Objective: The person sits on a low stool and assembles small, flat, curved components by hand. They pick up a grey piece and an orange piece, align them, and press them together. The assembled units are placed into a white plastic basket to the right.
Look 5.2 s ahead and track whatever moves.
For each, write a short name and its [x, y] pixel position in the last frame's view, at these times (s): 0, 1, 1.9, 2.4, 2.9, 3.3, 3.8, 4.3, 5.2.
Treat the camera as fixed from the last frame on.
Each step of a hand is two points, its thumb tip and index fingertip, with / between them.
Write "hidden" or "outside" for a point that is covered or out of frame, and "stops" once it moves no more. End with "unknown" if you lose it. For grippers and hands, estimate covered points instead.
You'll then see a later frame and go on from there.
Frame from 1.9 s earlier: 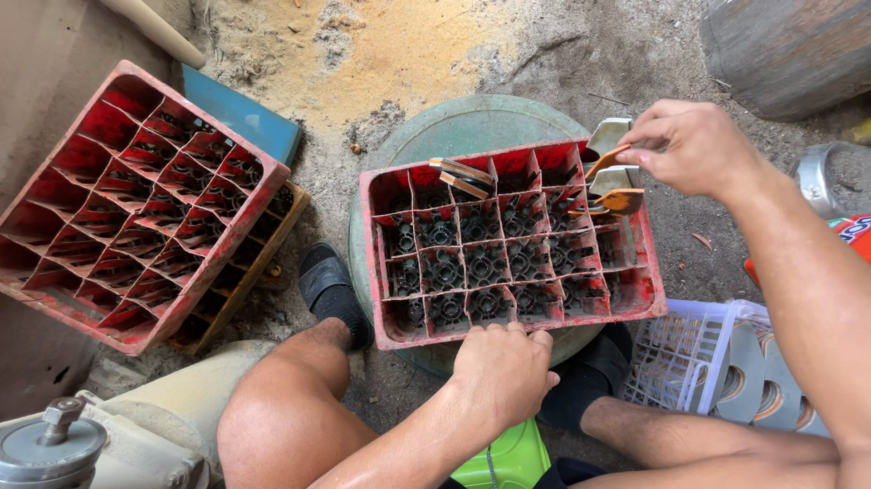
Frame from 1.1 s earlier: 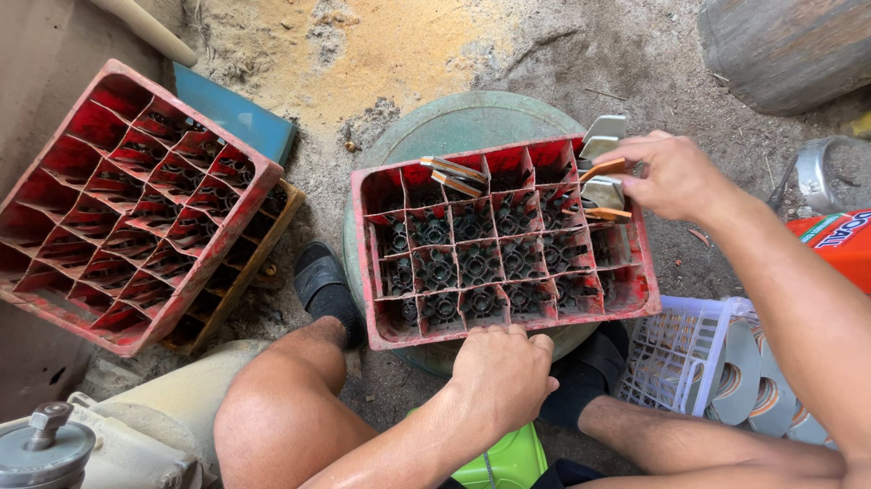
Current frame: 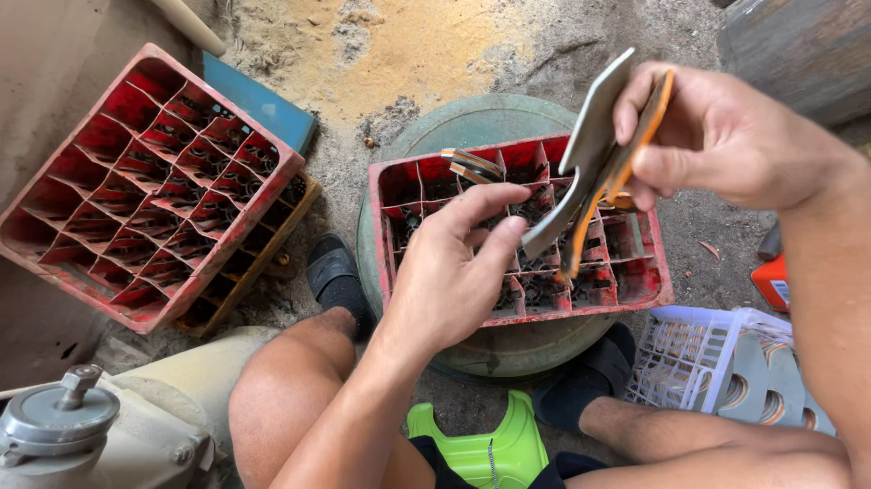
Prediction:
grey curved flat piece: [585, 147] [525, 139] [536, 166] [538, 167] [557, 185] [557, 179] [566, 177] [545, 203] [522, 171]
orange curved flat piece: [623, 163] [631, 138] [561, 160] [561, 161] [571, 185] [576, 179] [592, 183] [552, 202] [534, 170]
left hand: [517, 224]/[514, 191] [493, 202]/[496, 175] [525, 212]/[519, 188] [534, 216]/[531, 200] [551, 228]/[562, 221] [558, 240]/[567, 224] [521, 204]/[555, 221] [524, 217]/[551, 266] [480, 183]/[549, 208]
right hand: [642, 162]/[632, 139] [670, 157]/[633, 94] [557, 178]/[534, 104] [555, 177]/[535, 105] [549, 216]/[543, 90] [596, 198]/[555, 70] [585, 156]/[538, 110] [566, 57]/[551, 164] outside/[511, 78]

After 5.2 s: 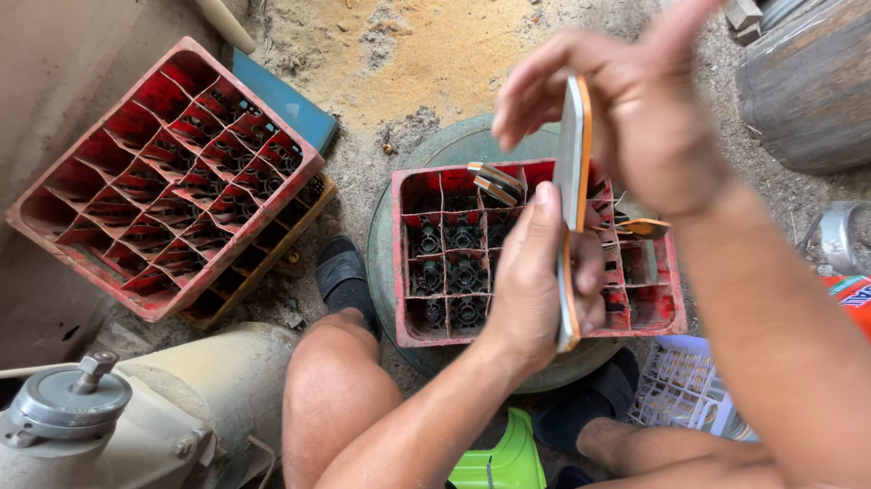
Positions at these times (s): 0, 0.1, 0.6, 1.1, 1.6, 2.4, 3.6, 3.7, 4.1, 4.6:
grey curved flat piece: [568, 183] [518, 176] [462, 158] [533, 170] [522, 172] [541, 181] [563, 201] [575, 207] [580, 206] [578, 198]
orange curved flat piece: [582, 183] [529, 176] [478, 155] [541, 170] [534, 172] [555, 181] [577, 201] [593, 206] [591, 206] [596, 198]
grey curved flat piece: hidden [646, 159] [654, 148] [671, 106] [568, 163] [566, 171] [585, 200] [601, 206] [598, 206] [603, 198]
left hand: [528, 191]/[592, 223] [502, 176]/[564, 190] [488, 192]/[515, 172] [538, 213]/[551, 207] [529, 217]/[534, 203] [541, 222]/[547, 208] [567, 238]/[568, 232] [579, 250]/[576, 237] [584, 267]/[594, 246] [583, 261]/[589, 237]
right hand: outside/[571, 90] [694, 19]/[603, 40] [669, 127]/[677, 139] [642, 107]/[676, 9] [574, 173]/[556, 100] [564, 180]/[542, 120] [568, 243]/[562, 110] [580, 246]/[582, 120] [587, 246]/[583, 111] [590, 217]/[567, 121]

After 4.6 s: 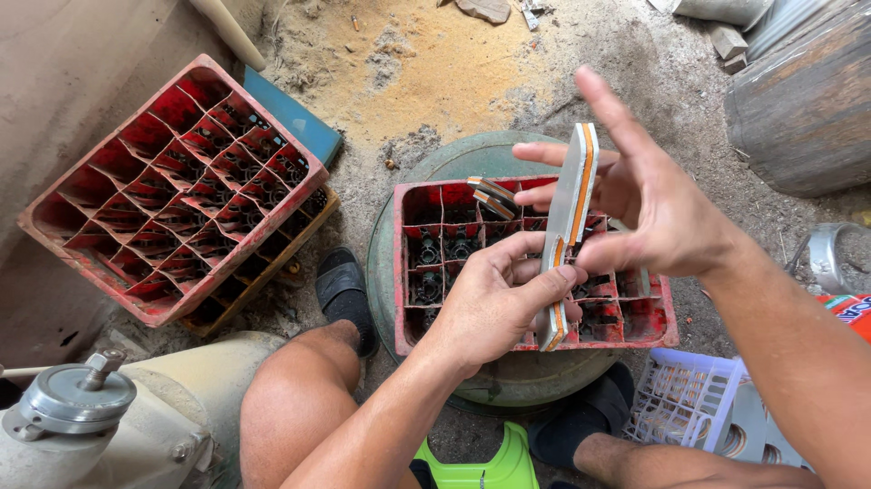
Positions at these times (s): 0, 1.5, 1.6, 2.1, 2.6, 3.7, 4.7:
grey curved flat piece: [562, 211] [561, 231] [561, 220] [594, 151] [543, 195] stops
orange curved flat piece: [578, 211] [565, 232] [567, 221] [610, 141] [553, 192] stops
grey curved flat piece: [585, 211] [570, 232] [572, 221] [617, 139] [558, 191] stops
grey curved flat piece: [627, 219] [627, 219] [627, 219] [627, 219] [627, 219] [627, 223] [617, 248]
orange curved flat piece: [640, 239] [640, 239] [640, 239] [640, 239] [640, 239] [637, 251] [652, 269]
left hand: [570, 270]/[576, 248] [553, 232]/[567, 288] [556, 227]/[572, 282] [502, 224]/[503, 205] [546, 264]/[543, 262] [546, 308]/[527, 310] [580, 314]/[582, 246]
right hand: [574, 228]/[552, 139] [659, 69]/[572, 163] [648, 69]/[563, 153] [592, 143]/[611, 113] [584, 150]/[596, 133] [627, 258]/[642, 212] [631, 259]/[597, 237]

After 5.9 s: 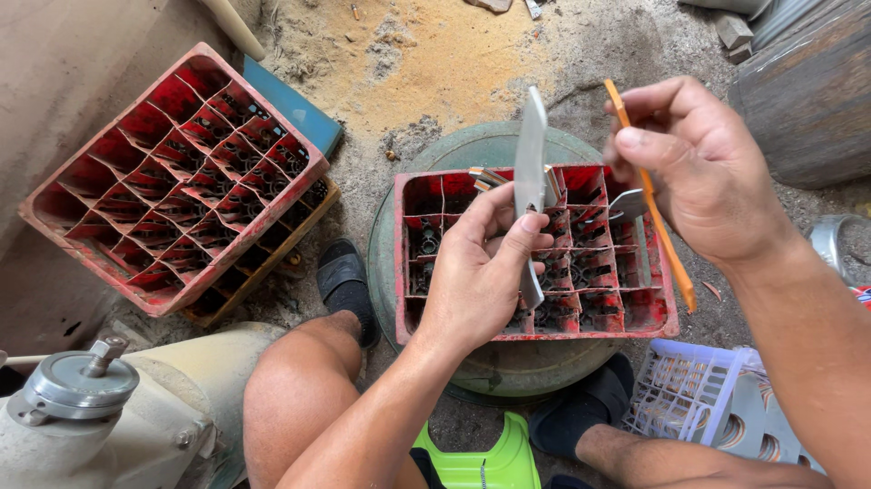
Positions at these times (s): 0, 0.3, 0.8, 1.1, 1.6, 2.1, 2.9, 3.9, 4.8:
grey curved flat piece: [529, 170] [538, 176] [543, 188] [541, 191] [541, 196] [567, 219] [617, 228] [585, 235] [536, 213]
orange curved flat piece: [646, 183] [568, 185] [562, 184] [561, 187] [557, 189] [583, 219] [637, 232] [596, 236] [544, 213]
left hand: [534, 222]/[530, 186] [539, 224]/[539, 196] [540, 234]/[543, 207] [542, 238]/[546, 209] [548, 243]/[554, 221] [569, 257]/[578, 244] [593, 277]/[600, 264] [553, 248]/[587, 312] [536, 245]/[536, 230]
right hand: [625, 131]/[614, 109] [589, 168]/[570, 125] [565, 179]/[555, 133] [564, 182]/[554, 135] [557, 186]/[547, 143] [567, 250]/[558, 138] [739, 86]/[621, 135] [639, 90]/[609, 176] [660, 219]/[652, 192]

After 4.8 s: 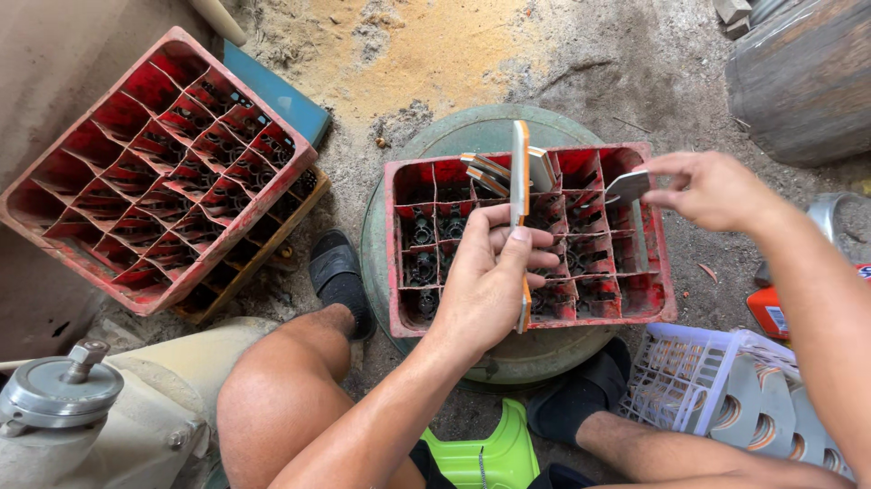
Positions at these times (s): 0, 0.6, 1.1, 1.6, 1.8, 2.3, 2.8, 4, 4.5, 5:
grey curved flat piece: [517, 197] [510, 193] [532, 195] [543, 187] [542, 188] [546, 190] [549, 210] [570, 222] [580, 227] [576, 226]
orange curved flat piece: [525, 197] [518, 193] [539, 195] [557, 187] [557, 188] [562, 190] [558, 210] [588, 222] stops
grey curved flat piece: [627, 187] [621, 170] [653, 151] [569, 180] [565, 185] [569, 187] [564, 210] [595, 222] [601, 227] [594, 226]
left hand: [522, 230]/[523, 215] [523, 227]/[520, 209] [536, 227]/[538, 201] [540, 232]/[537, 198] [542, 230]/[536, 195] [548, 234]/[541, 196] [557, 242]/[566, 218] [577, 268]/[578, 243] [550, 230]/[583, 282] [552, 237]/[567, 291]
right hand: [650, 199]/[642, 172] [631, 167]/[630, 153] [625, 134]/[633, 81] [570, 183]/[553, 125] [565, 187]/[548, 134] [566, 189]/[549, 136] [567, 265]/[563, 113] [583, 197]/[559, 171] [666, 82]/[596, 188] [623, 87]/[597, 175]

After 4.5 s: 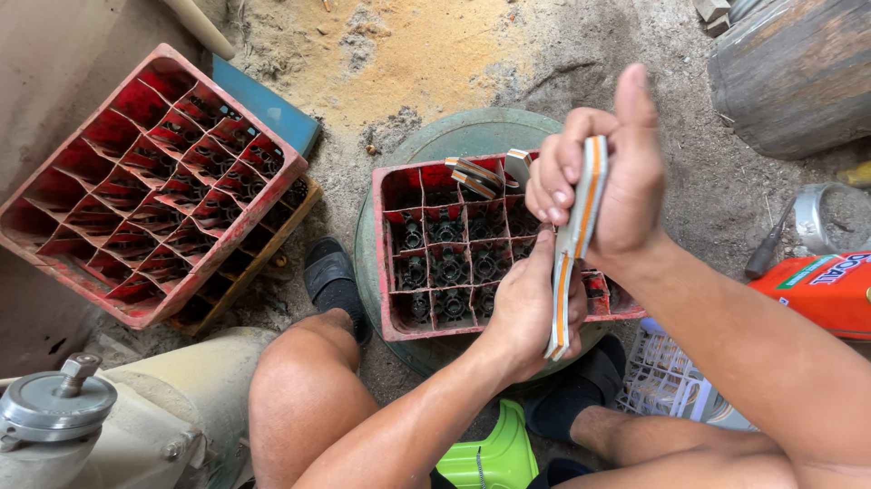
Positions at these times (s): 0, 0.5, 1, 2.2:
grey curved flat piece: [570, 224] [567, 223] [539, 205] [560, 109]
orange curved flat piece: [582, 224] [577, 223] [555, 204] [580, 93]
grey curved flat piece: [591, 224] [584, 223] [561, 203] [584, 93]
left hand: [542, 228]/[576, 279] [545, 235]/[560, 288] [498, 208]/[534, 265] [562, 335]/[533, 342]
right hand: [646, 81]/[584, 186] [607, 87]/[585, 173] [630, 1]/[562, 144] [588, 121]/[595, 107]

